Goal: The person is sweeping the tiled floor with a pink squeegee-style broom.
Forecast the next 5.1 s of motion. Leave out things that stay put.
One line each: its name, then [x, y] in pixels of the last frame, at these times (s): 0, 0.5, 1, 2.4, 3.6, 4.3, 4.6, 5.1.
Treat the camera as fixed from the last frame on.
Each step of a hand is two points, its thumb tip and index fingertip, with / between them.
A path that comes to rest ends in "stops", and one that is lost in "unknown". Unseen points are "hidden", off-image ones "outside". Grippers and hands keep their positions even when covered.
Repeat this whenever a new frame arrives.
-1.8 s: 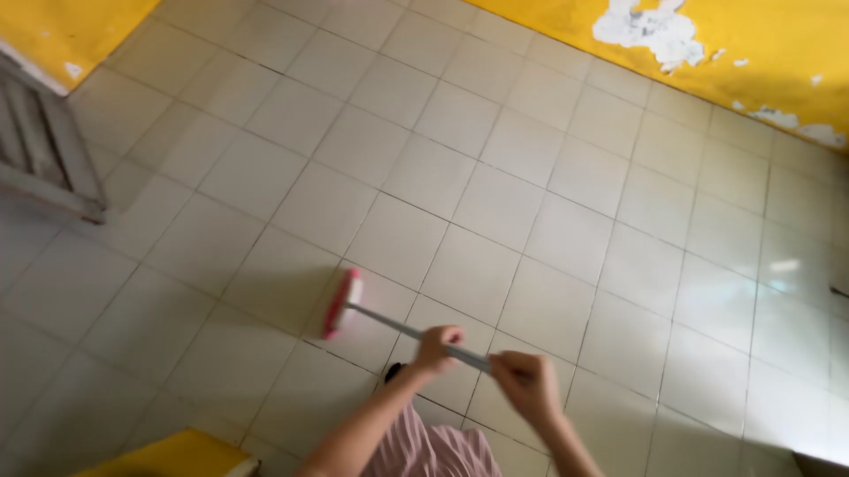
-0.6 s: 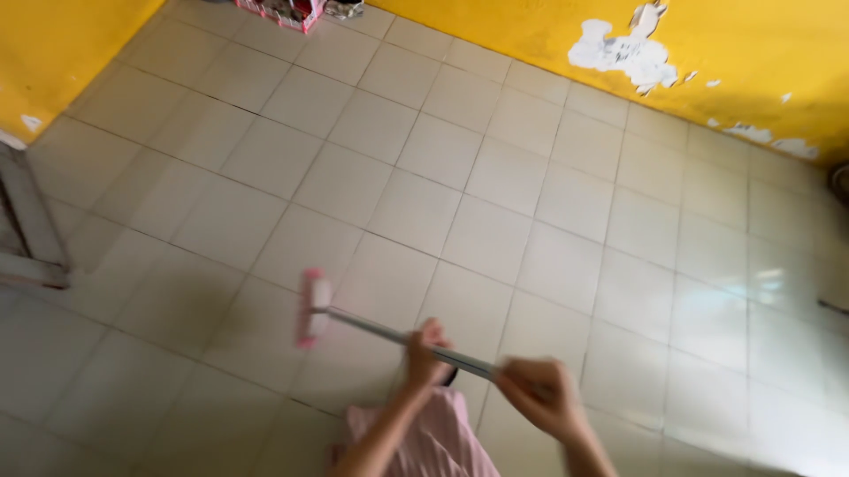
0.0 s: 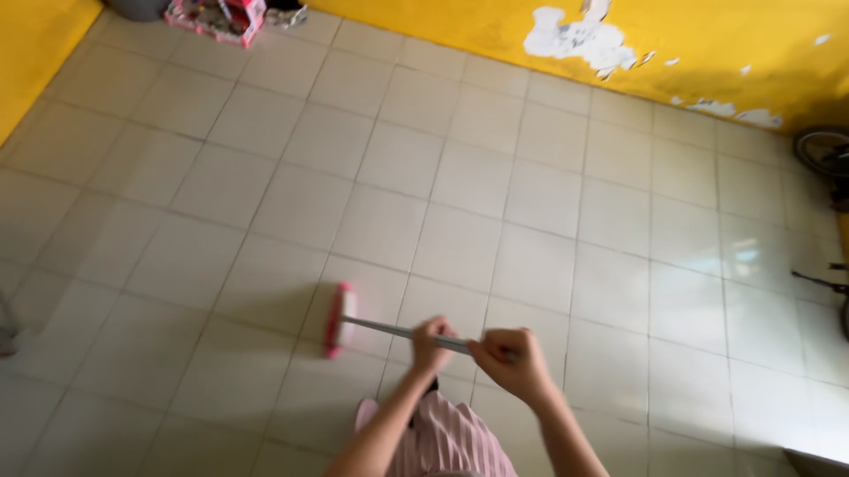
pink broom with grey handle: [345, 319] [503, 304] [470, 224] [456, 155] [377, 73] [496, 44] [381, 3] [369, 28]
left hand: [454, 332]/[444, 342] [551, 330]/[541, 328] [508, 259]/[500, 264] [458, 189]/[441, 192] [454, 112]/[451, 114] [556, 80]/[553, 74] [470, 58]/[469, 58] [452, 71]/[452, 69]
right hand: [473, 345]/[504, 362] [535, 322]/[554, 333] [463, 237]/[469, 238] [379, 145]/[384, 151] [449, 45]/[466, 53] [546, 37]/[547, 31] [499, 10]/[511, 16] [476, 23]/[479, 40]

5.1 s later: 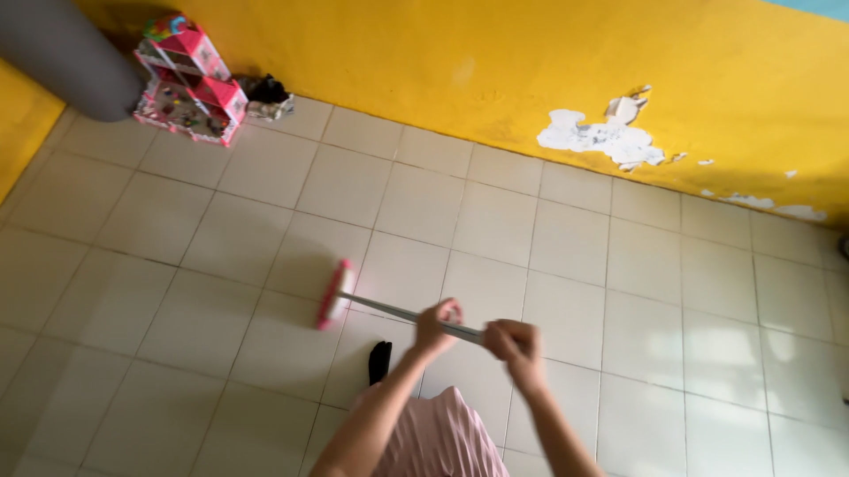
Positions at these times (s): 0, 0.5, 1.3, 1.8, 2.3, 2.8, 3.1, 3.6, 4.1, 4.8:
pink broom with grey handle: [341, 294] [524, 305] [277, 184] [413, 174] [551, 209] [550, 157] [428, 112] [508, 120] [610, 143] [442, 23]
left hand: [458, 318]/[457, 319] [548, 323]/[555, 334] [405, 238]/[404, 237] [512, 222]/[503, 222] [590, 246]/[589, 244] [601, 221]/[602, 214] [512, 167]/[512, 167] [581, 179]/[576, 178] [628, 192]/[622, 194] [516, 88]/[511, 88]
right hand: [493, 326]/[497, 350] [492, 323]/[507, 339] [436, 239]/[431, 246] [525, 194]/[526, 210] [565, 194]/[567, 201] [608, 190]/[613, 186] [546, 158]/[542, 165] [617, 138]/[626, 159] [613, 118]/[624, 128] [546, 57]/[546, 66]

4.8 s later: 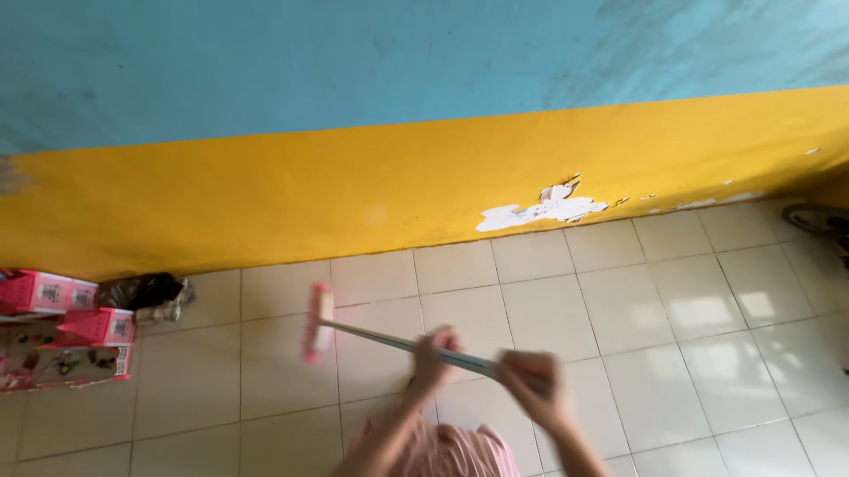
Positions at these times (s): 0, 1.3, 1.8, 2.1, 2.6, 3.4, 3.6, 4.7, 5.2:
pink broom with grey handle: [322, 322] [585, 288] [532, 273] [670, 294] [797, 295] [778, 314] [813, 321] [599, 361] [723, 395]
left hand: [457, 343]/[452, 350] [611, 372]/[606, 370] [604, 339]/[602, 336] [731, 359]/[727, 358] [821, 384]/[820, 379] [811, 380]/[810, 374] [781, 383]/[784, 379] [660, 410]/[657, 407] [714, 445]/[723, 426]
right hand: [499, 368]/[504, 381] [593, 400]/[637, 419] [671, 347]/[688, 370] [790, 364]/[830, 396] outside outside [809, 395]/[830, 403] [711, 454]/[762, 474] [711, 471]/outside

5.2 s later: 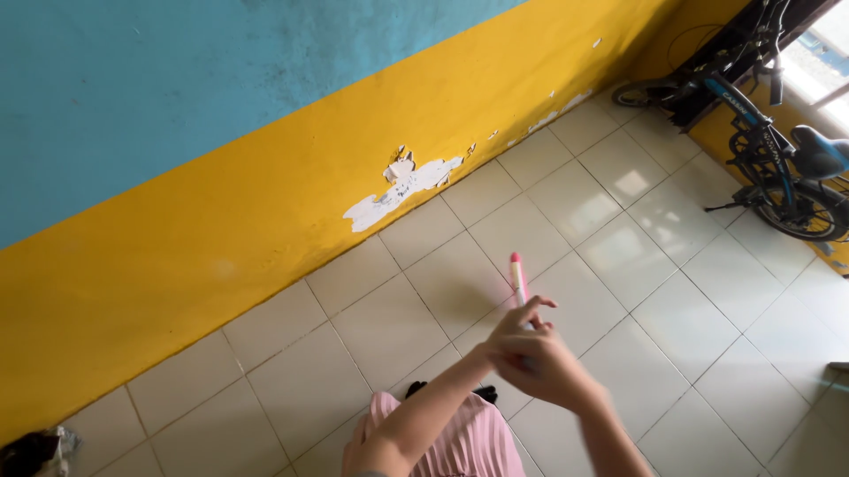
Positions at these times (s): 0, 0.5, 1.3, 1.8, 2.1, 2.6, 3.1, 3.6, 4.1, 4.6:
pink broom with grey handle: [519, 285] [305, 387] [644, 337] [647, 406] outside outside [699, 471] outside outside outside
left hand: [551, 328]/[553, 308] [442, 342]/[438, 334] [631, 338]/[658, 354] [699, 429]/[700, 421] [537, 436]/[540, 431] outside outside outside outside outside
right hand: [495, 359]/[513, 364] [477, 343]/[488, 360] [648, 391]/[671, 403] outside [603, 473]/outside outside outside outside outside outside

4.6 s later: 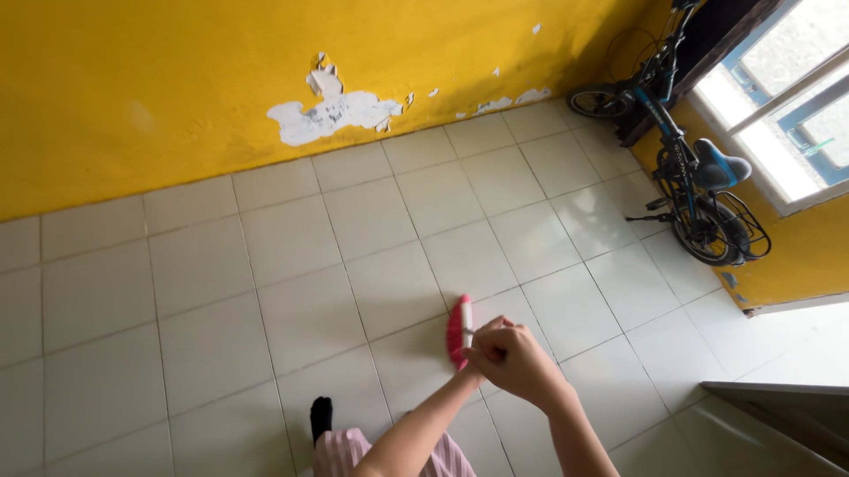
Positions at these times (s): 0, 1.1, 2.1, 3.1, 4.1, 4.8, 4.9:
pink broom with grey handle: [464, 331] [242, 459] outside outside outside outside outside
left hand: [509, 332]/[512, 334] [376, 416]/[377, 412] outside outside outside outside outside
right hand: [467, 356]/[499, 364] [406, 429]/[412, 431] outside outside outside outside outside

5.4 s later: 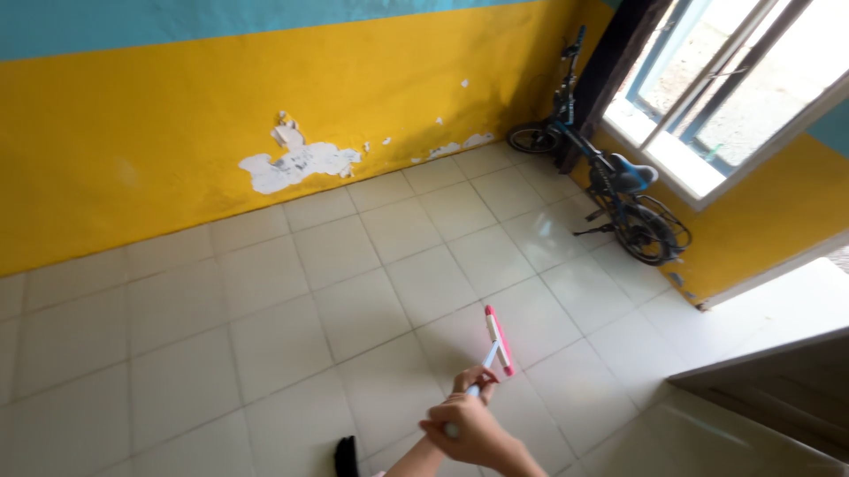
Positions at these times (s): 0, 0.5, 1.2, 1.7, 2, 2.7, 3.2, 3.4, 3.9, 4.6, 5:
pink broom with grey handle: [499, 341] [184, 365] [292, 305] [415, 244] [342, 207] [310, 206] [440, 198] [469, 186] [340, 116] [370, 124] [444, 142]
left hand: [492, 382]/[497, 381] [330, 344]/[325, 345] [384, 323]/[383, 322] [418, 295]/[417, 294] [398, 254]/[400, 256] [390, 226]/[384, 225] [462, 237]/[459, 239] [462, 216]/[455, 224] [400, 149]/[388, 155] [413, 163]/[405, 163] [440, 175]/[436, 174]
right hand: [425, 428]/[441, 432] [326, 342]/[343, 353] [352, 305]/[363, 317] [339, 281]/[341, 281] [357, 234]/[383, 238] [384, 203]/[391, 209] [422, 182]/[427, 185] [407, 181]/[415, 186] [384, 106]/[389, 113] [395, 110]/[403, 118] [392, 119]/[397, 126]

